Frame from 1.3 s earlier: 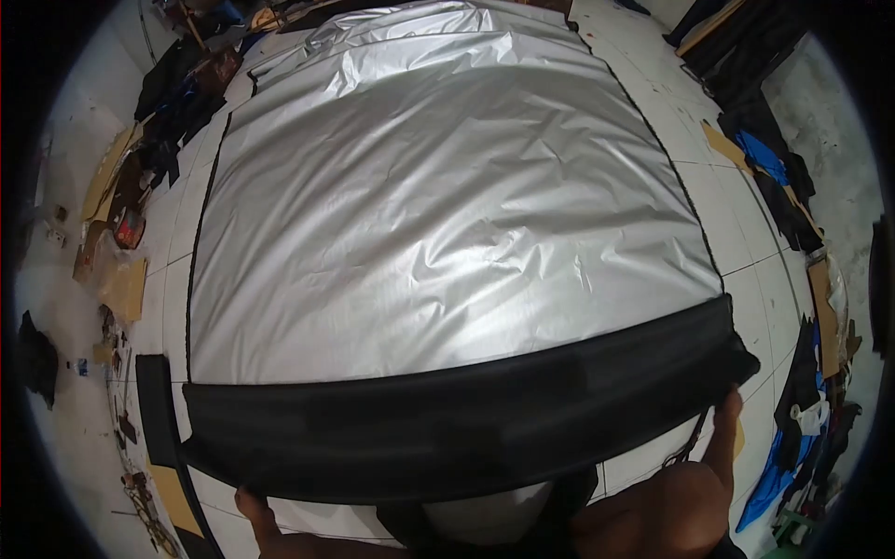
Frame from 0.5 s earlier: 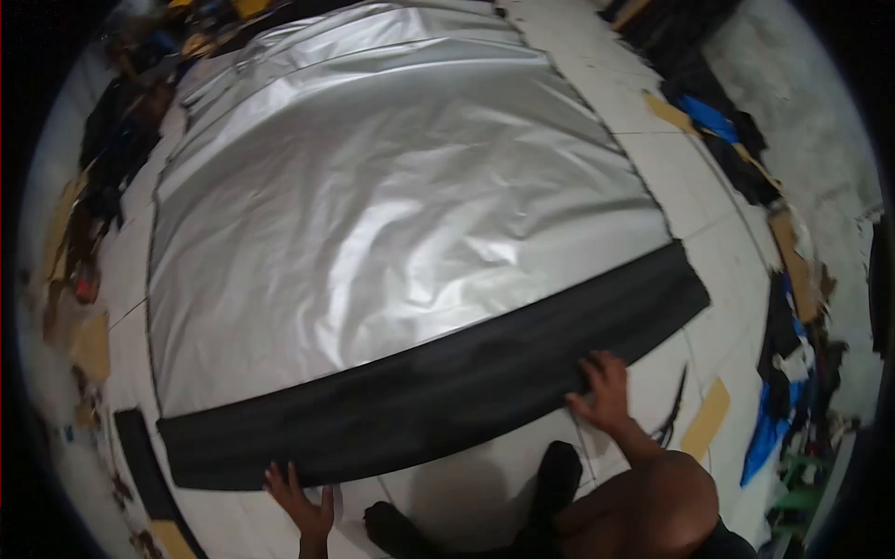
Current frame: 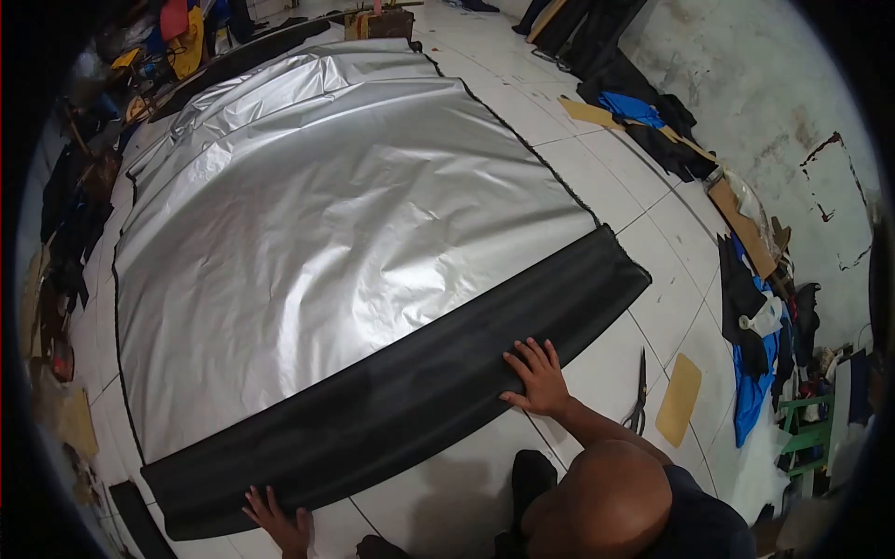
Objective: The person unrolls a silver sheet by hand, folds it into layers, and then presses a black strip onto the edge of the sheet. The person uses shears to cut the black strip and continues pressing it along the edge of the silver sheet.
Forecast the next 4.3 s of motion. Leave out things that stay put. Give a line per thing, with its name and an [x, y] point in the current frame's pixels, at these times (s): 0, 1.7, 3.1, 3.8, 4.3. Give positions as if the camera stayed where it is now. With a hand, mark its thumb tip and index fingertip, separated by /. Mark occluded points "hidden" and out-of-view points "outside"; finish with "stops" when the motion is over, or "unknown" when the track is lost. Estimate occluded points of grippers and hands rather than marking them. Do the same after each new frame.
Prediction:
silver sheet with black backing: [357, 273] hidden [285, 277] [282, 315] [326, 331]

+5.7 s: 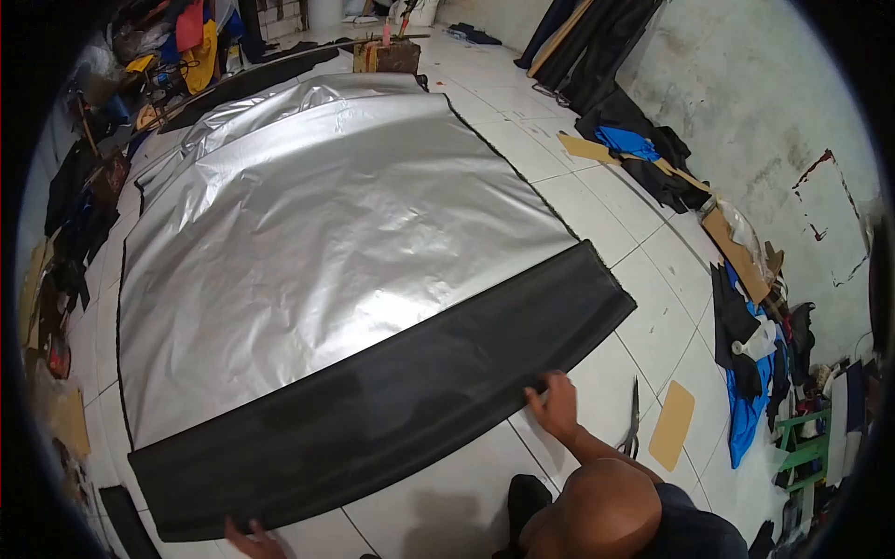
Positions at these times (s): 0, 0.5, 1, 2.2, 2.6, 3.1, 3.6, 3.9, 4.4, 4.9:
silver sheet with black backing: [347, 286] [312, 299] [276, 331] [342, 313] [362, 318] [336, 347] [329, 315] [343, 290] [334, 283] [314, 279]
left hand: [255, 522]/[231, 518] [226, 539]/[230, 533] outside [234, 554]/[240, 551] outside/[244, 557] [186, 541]/[185, 538] [310, 533]/[275, 519] [290, 511]/[261, 494] [266, 504]/[240, 490] [216, 525]/[219, 516]
right hand: [526, 395]/[542, 374] [566, 384]/[571, 371] [586, 346]/[598, 333] [602, 390]/[608, 397] [631, 369]/[630, 368] [627, 292]/[631, 289] [505, 430]/[505, 399] [495, 413]/[496, 380] [507, 393]/[516, 368] [561, 350]/[558, 357]

